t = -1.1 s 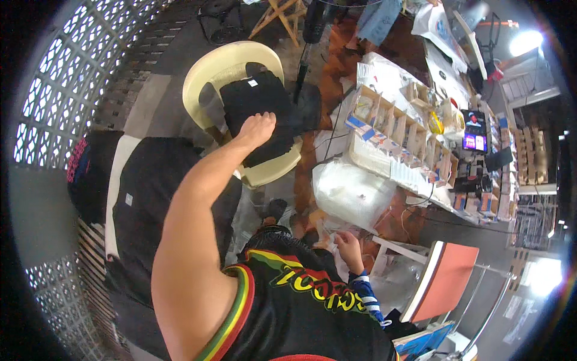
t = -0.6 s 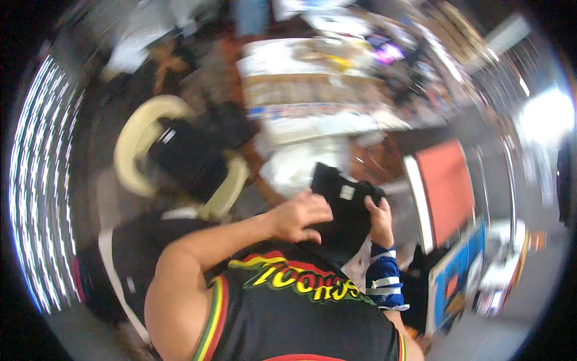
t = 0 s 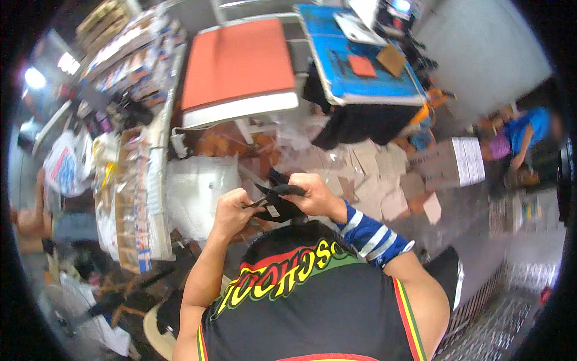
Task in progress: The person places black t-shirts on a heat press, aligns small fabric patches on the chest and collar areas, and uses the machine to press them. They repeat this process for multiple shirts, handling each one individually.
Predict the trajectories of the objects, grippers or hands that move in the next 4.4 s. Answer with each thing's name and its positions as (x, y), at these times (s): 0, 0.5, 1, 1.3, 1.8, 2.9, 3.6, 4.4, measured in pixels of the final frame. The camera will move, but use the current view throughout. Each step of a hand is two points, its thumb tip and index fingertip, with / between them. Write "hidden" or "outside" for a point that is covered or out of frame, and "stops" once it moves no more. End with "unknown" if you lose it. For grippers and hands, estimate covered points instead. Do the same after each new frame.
black t-shirt: (281, 200) (338, 211) (346, 224) (351, 190) (273, 156) (218, 60) (244, 85) (244, 94)
thin cardboard sheet: hidden (311, 177) (391, 166) hidden hidden hidden hidden hidden
left hand: (256, 207)/(252, 205) (260, 177)/(262, 179) (335, 205)/(330, 204) (333, 202)/(333, 192) (251, 160)/(256, 148) (128, 92)/(131, 89) (184, 113)/(202, 114) (176, 129)/(186, 130)
right hand: (285, 196)/(288, 190) (343, 218)/(353, 219) (359, 224)/(362, 226) (337, 197)/(338, 199) (284, 192)/(279, 182) (327, 30)/(333, 32) (310, 83)/(295, 91) (330, 105)/(327, 111)

